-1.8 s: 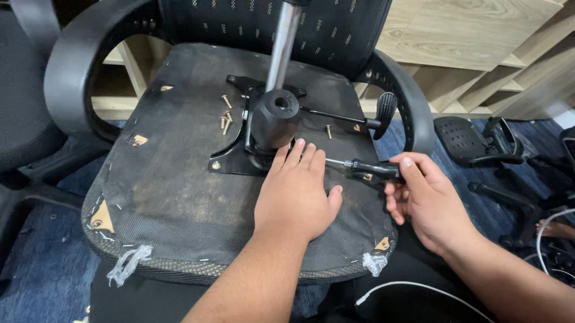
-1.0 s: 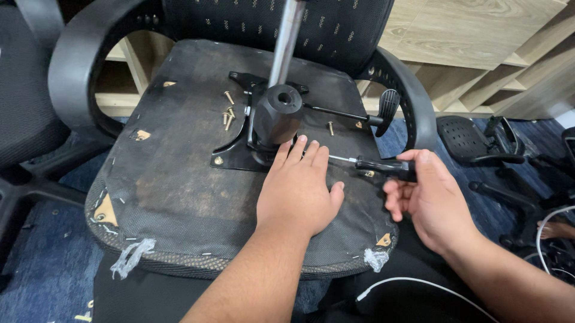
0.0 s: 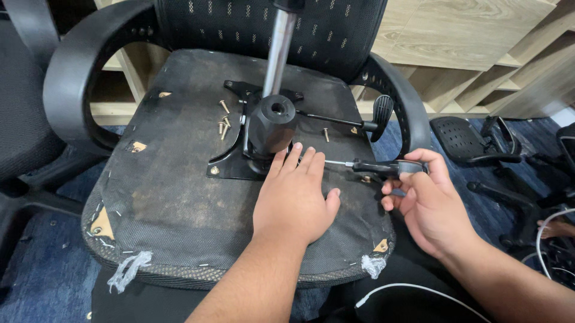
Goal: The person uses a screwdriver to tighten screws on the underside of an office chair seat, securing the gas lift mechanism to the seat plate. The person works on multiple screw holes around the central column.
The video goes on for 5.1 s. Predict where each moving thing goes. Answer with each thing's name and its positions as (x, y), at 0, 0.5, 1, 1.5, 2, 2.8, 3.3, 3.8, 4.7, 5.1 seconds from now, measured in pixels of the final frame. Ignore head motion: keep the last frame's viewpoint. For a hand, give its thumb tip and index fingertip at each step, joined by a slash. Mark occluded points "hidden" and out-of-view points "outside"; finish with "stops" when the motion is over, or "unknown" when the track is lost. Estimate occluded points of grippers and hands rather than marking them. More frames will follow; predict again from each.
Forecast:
right hand: (408, 175)/(408, 159) (408, 177)/(411, 156) (412, 173)/(407, 162) (414, 164)/(401, 165) (411, 152)/(390, 161) (415, 157)/(395, 164) (409, 157)/(389, 162) (405, 162)/(394, 160) (404, 165)/(396, 163) (401, 165)/(388, 166)

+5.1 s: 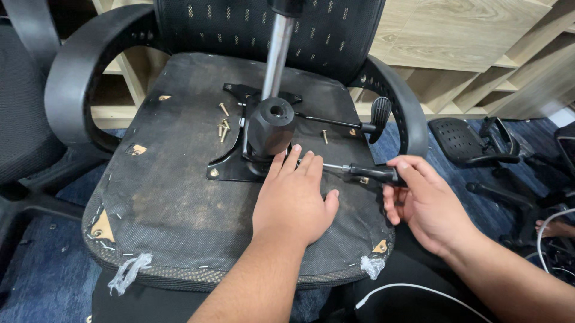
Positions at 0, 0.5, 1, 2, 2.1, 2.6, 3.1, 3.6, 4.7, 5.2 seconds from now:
right hand: (401, 165)/(387, 166) (407, 171)/(402, 162) (405, 174)/(403, 161) (403, 179)/(410, 156) (405, 182)/(405, 161) (401, 177)/(404, 156) (415, 173)/(415, 155) (408, 176)/(414, 158) (403, 161)/(397, 157) (409, 165)/(403, 158)

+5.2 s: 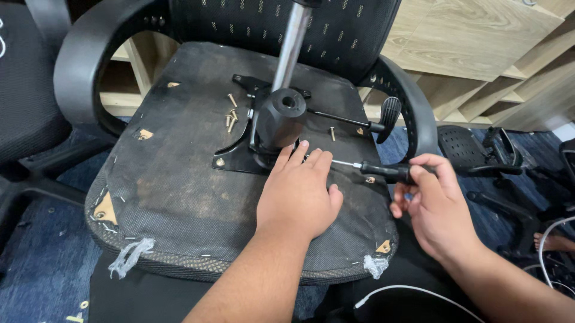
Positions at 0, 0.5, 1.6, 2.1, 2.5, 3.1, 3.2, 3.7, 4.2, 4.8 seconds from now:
right hand: (416, 168)/(412, 160) (417, 175)/(413, 164) (412, 182)/(414, 164) (414, 183)/(412, 168) (413, 183)/(409, 169) (406, 181)/(403, 171) (410, 169)/(393, 169) (406, 166)/(394, 170) (411, 165)/(389, 167) (413, 170)/(396, 167)

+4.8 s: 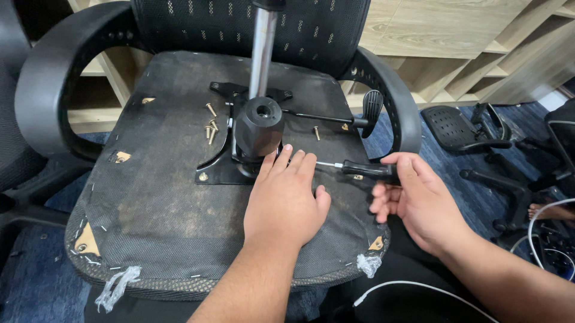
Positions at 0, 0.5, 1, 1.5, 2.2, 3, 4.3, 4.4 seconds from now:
right hand: (399, 162)/(382, 161) (401, 156)/(380, 160) (391, 165)/(380, 165) (402, 154)/(380, 159) (399, 175)/(402, 154) (396, 168)/(392, 158) (408, 150)/(386, 154) (399, 159)/(389, 156)

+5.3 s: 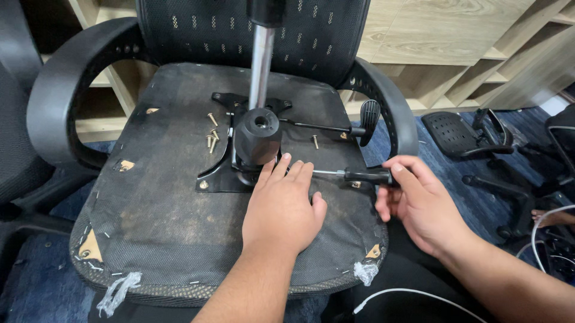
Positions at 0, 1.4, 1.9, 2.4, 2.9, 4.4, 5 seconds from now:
right hand: (393, 165)/(383, 165) (400, 179)/(402, 159) (403, 180)/(401, 162) (411, 173)/(398, 166) (397, 162)/(379, 167) (403, 181)/(402, 163) (405, 157)/(377, 167)

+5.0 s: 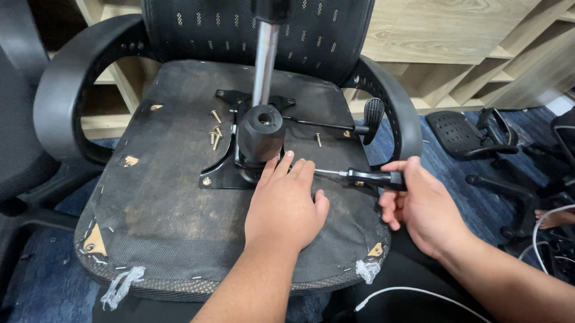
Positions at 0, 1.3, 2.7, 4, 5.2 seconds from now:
right hand: (408, 155)/(380, 164) (406, 167)/(397, 160) (411, 165)/(392, 165) (406, 167)/(389, 166) (407, 178)/(405, 162)

